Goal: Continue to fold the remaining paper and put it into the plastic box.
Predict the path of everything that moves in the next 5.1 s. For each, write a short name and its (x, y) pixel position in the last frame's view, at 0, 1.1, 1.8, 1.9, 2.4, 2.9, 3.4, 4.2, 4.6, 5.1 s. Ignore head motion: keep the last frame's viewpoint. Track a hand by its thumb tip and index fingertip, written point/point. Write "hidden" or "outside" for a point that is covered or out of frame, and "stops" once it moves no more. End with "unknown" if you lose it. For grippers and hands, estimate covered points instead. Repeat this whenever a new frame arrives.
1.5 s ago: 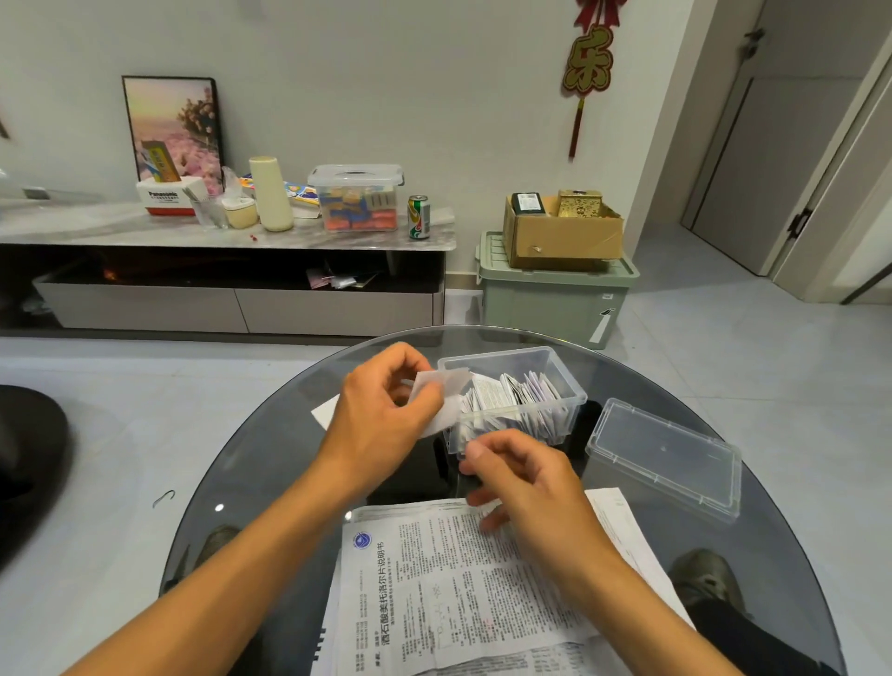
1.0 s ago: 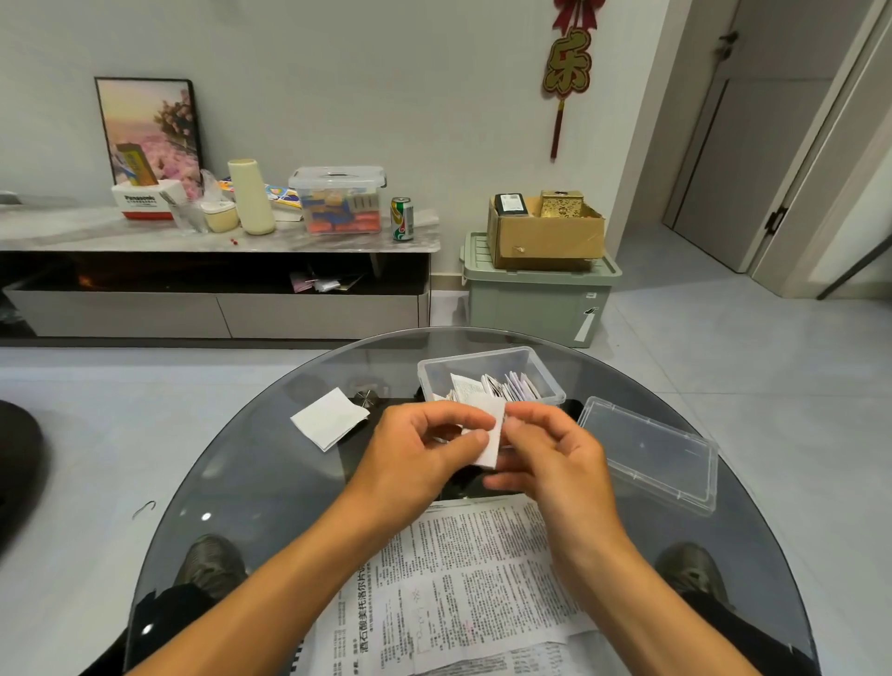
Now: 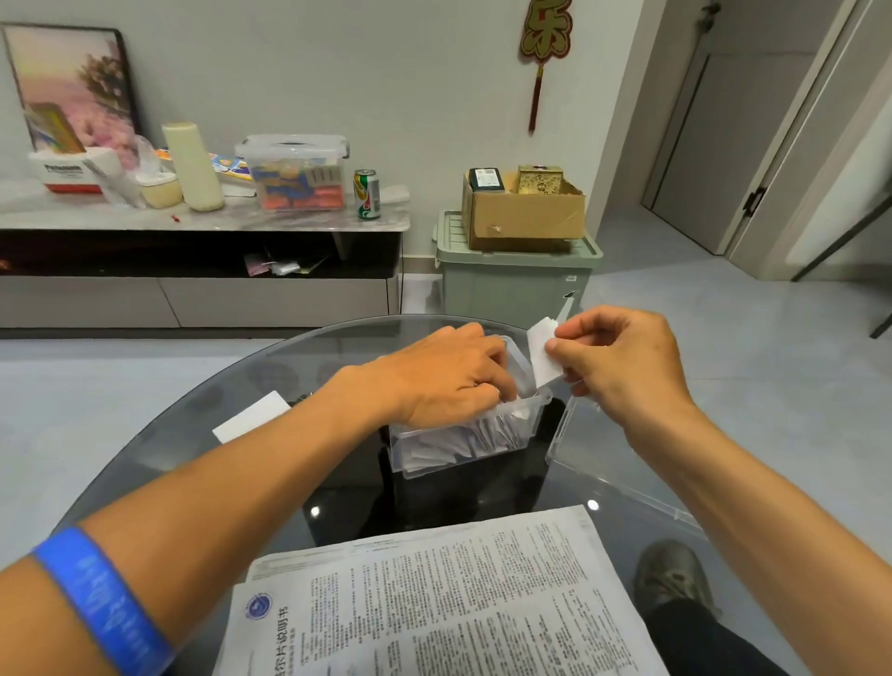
folded white paper slip: (252, 418) (293, 430) (365, 375) (417, 382) (493, 384) (553, 375) (547, 385) (543, 392) (546, 387) (561, 381)
clear plastic box of folded papers: (467, 415) (466, 454) stops
left hand: (497, 385)/(514, 405) (287, 395)/(297, 377) (343, 382)/(328, 370) (391, 405)/(386, 391) (461, 414)/(480, 382) (502, 425)/(532, 441) (518, 434)/(500, 461) (515, 422)/(530, 455) (507, 417)/(538, 422) (510, 422)/(546, 409)
right hand: (552, 345)/(557, 341) (501, 388)/(506, 408) (489, 370)/(486, 378) (479, 362)/(468, 379) (497, 387)/(496, 393) (566, 373)/(579, 360) (567, 378)/(572, 363) (562, 387)/(564, 370) (562, 386)/(568, 372) (576, 382)/(586, 369)

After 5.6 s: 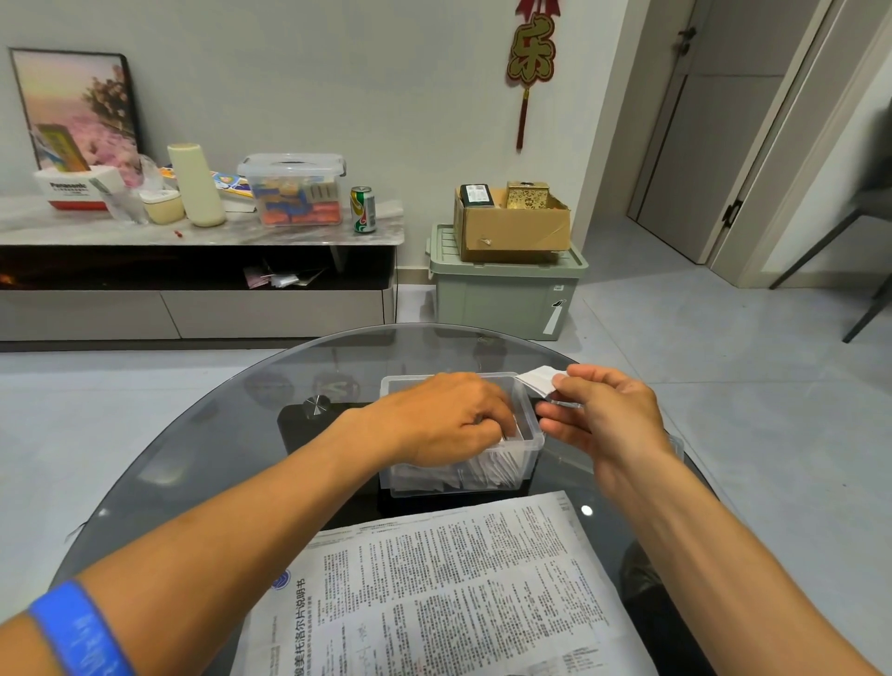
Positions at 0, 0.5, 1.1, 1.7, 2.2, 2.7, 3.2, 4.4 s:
left hand: (497, 419)/(520, 432) (502, 407)/(521, 389) (506, 428)/(508, 437) (515, 424)/(518, 419) (516, 428)/(508, 433) (497, 421)/(505, 417) (485, 423)/(492, 426) (400, 457)/(401, 442)
right hand: (554, 381)/(561, 371) (552, 381)/(561, 370) (547, 382)/(556, 370) (549, 383)/(557, 372) (549, 385)/(557, 375) (554, 384)/(554, 366) (507, 396)/(502, 398) (463, 419)/(448, 425)

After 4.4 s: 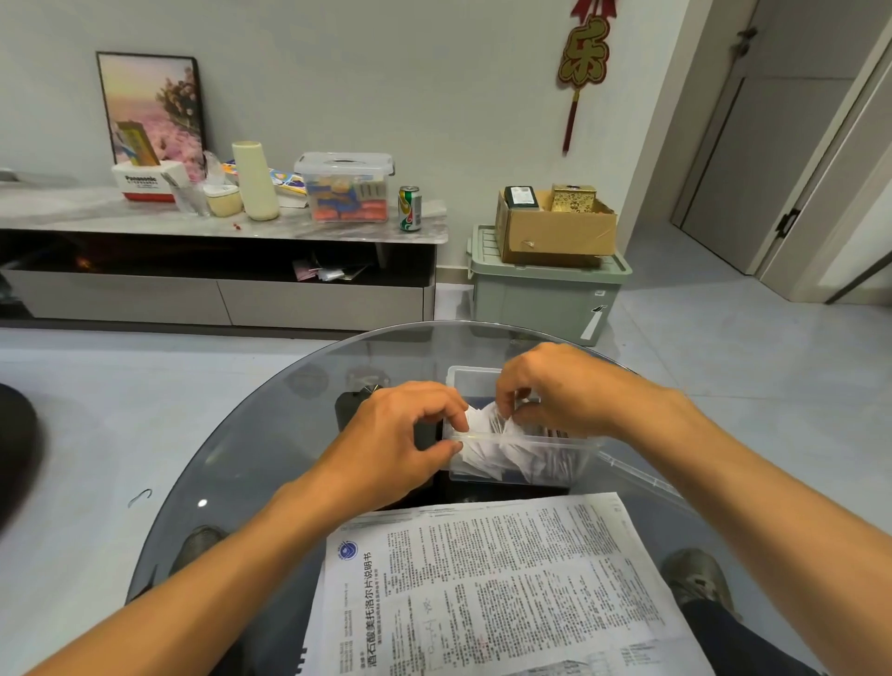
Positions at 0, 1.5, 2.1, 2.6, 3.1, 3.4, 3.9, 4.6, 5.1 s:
folded printed paper slip: hidden (560, 364) (595, 374) (609, 385) (608, 387) (608, 389) (593, 389) hidden hidden
left hand: (460, 446)/(464, 432) (549, 371)/(552, 347) (561, 373)/(564, 368) (582, 433)/(558, 448) (587, 435)/(552, 455) (579, 421)/(554, 443) (578, 421)/(534, 449) (467, 418)/(470, 423) (467, 417)/(468, 434)
right hand: (519, 415)/(505, 420) (564, 372)/(556, 351) (611, 357)/(599, 382) (617, 367)/(621, 390) (617, 369)/(622, 391) (616, 369)/(623, 392) (597, 376)/(611, 392) (546, 398)/(497, 406) (526, 400)/(498, 408)

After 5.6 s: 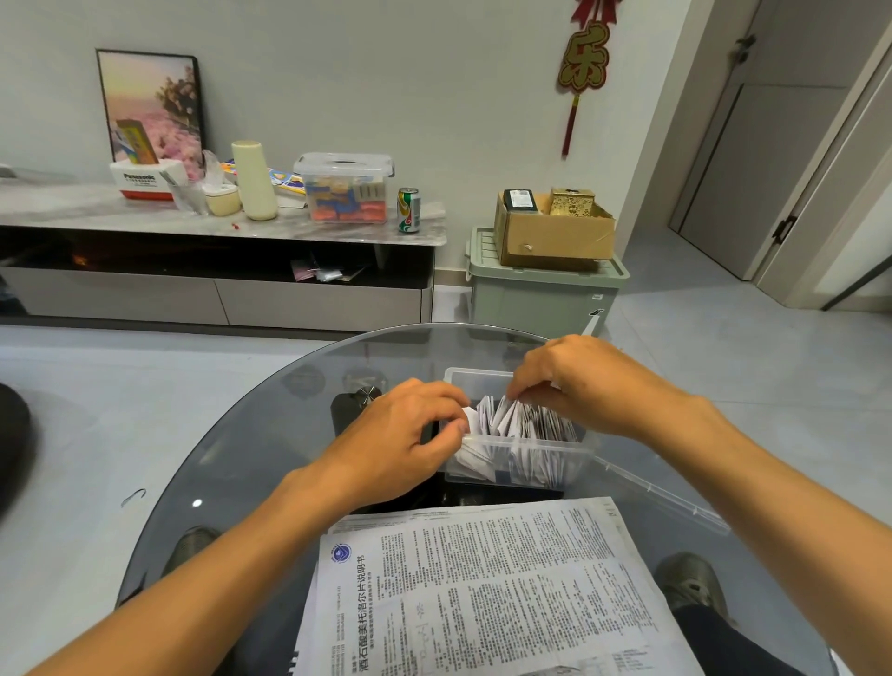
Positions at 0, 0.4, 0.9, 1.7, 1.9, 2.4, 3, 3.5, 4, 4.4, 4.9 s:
folded white paper slip: hidden (509, 371) (501, 369) (589, 370) (594, 356) hidden hidden hidden hidden hidden hidden
folded printed paper slip: hidden hidden hidden (495, 400) (490, 366) (572, 369) (607, 390) (597, 386) hidden hidden hidden
clear plastic box of folded papers: (513, 433) (527, 436) (527, 436) (527, 436) (527, 436) (527, 436) (527, 436) (527, 436) (527, 436) (539, 438) (502, 395)
medicine leaflet with blue logo: (489, 588) (489, 588) (489, 588) (489, 588) (489, 588) (489, 588) (489, 588) (489, 588) (489, 588) (489, 588) (470, 593)
left hand: (462, 418)/(465, 437) (522, 405)/(510, 393) (514, 405)/(518, 401) (483, 385)/(493, 371) (482, 348)/(493, 348) (532, 348)/(536, 345) (532, 414)/(579, 433) (542, 420)/(559, 437) (530, 418)/(553, 436) (536, 452)/(531, 440) (443, 423)/(455, 410)
right hand: (516, 394)/(499, 394) (545, 356)/(542, 367) (491, 379)/(480, 370) (597, 362)/(586, 371) (603, 348)/(589, 367) (583, 362)/(569, 366) (622, 386)/(618, 386) (612, 373)/(611, 382) (563, 396)/(584, 403) (562, 415)/(575, 418) (501, 644)/(460, 545)

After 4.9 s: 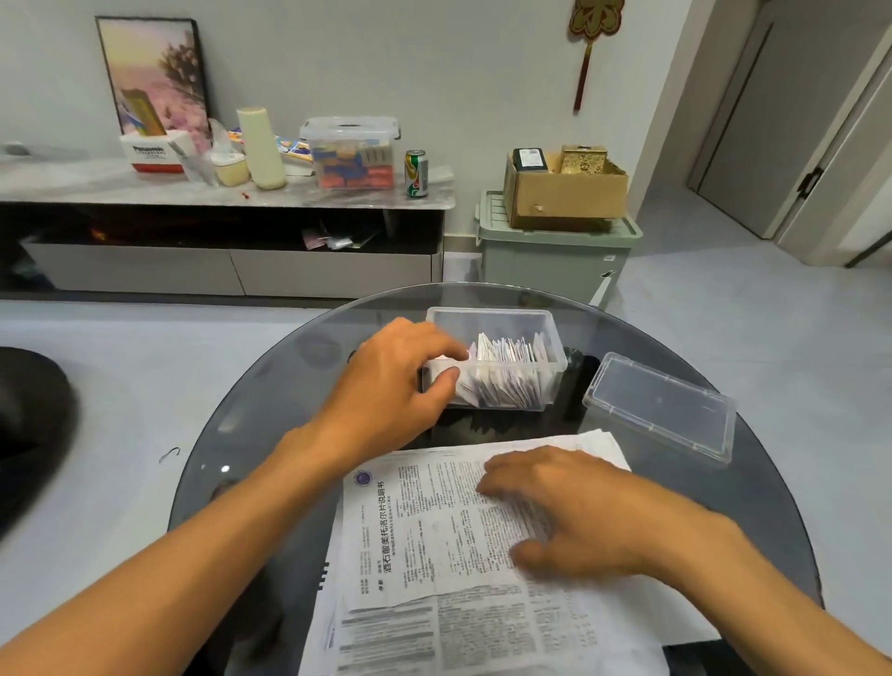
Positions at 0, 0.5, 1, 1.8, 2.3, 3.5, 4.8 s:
medicine leaflet with blue logo: (481, 520) (552, 373) (566, 451) (542, 386) (523, 356) (540, 399) (561, 363)
receipt with green leaf logo: hidden (559, 396) (515, 398) (439, 516) stops
white receipt with barcode: hidden (516, 434) (519, 336) (491, 513) stops
left hand: (453, 365)/(464, 354) (404, 291)/(426, 308) (472, 379)/(472, 361) (503, 371)/(498, 310) (504, 335)/(484, 326) (507, 400)/(519, 396) (488, 333)/(487, 335)
right hand: (508, 554)/(471, 475) (564, 381)/(546, 397) (612, 342)/(568, 370) (583, 346)/(577, 310) (546, 375)/(550, 333) (552, 392)/(532, 372) (574, 360)/(574, 368)

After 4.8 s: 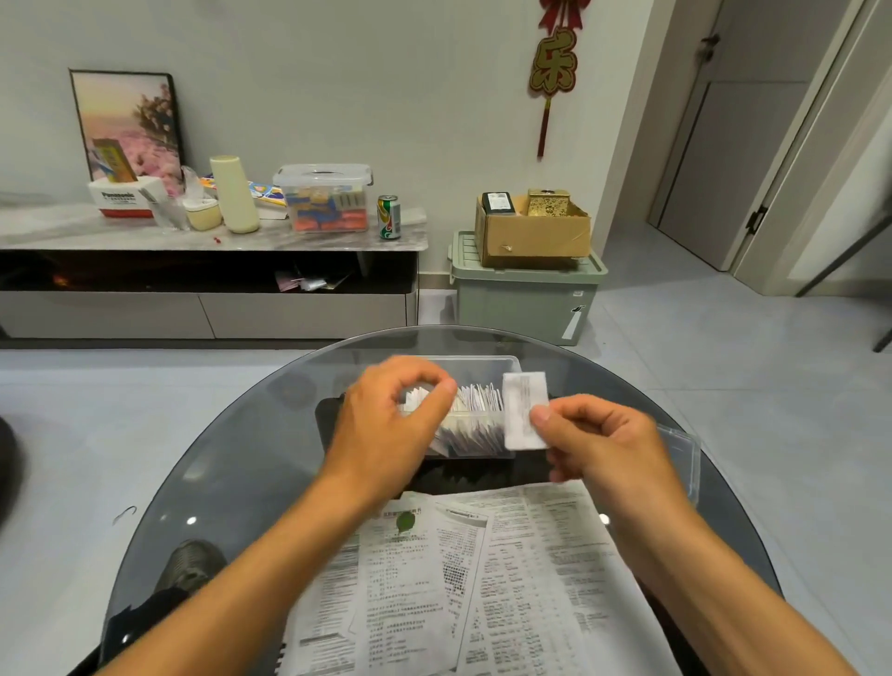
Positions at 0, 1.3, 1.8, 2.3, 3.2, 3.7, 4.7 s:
clear plastic box of folded papers: (464, 407) (474, 423) (467, 425) (461, 417) (461, 417) (461, 417) (474, 421)
medicine leaflet with blue logo: (525, 411) (517, 369) hidden hidden hidden hidden hidden
receipt with green leaf logo: (403, 588) (403, 588) (403, 588) (401, 576) (387, 574) stops
white receipt with barcode: (460, 578) (460, 578) (460, 578) (452, 593) (472, 491) (465, 492) (566, 351)
left hand: (450, 385)/(450, 387) (497, 396)/(507, 407) (459, 402)/(478, 411) (410, 594)/(409, 489) (450, 485)/(460, 457) (413, 482)/(431, 467) (504, 376)/(528, 385)
right hand: (536, 411)/(536, 419) (516, 360)/(529, 379) (508, 386)/(517, 397) (447, 542)/(464, 497) (498, 453)/(516, 382) (502, 477)/(480, 467) (582, 349)/(579, 355)

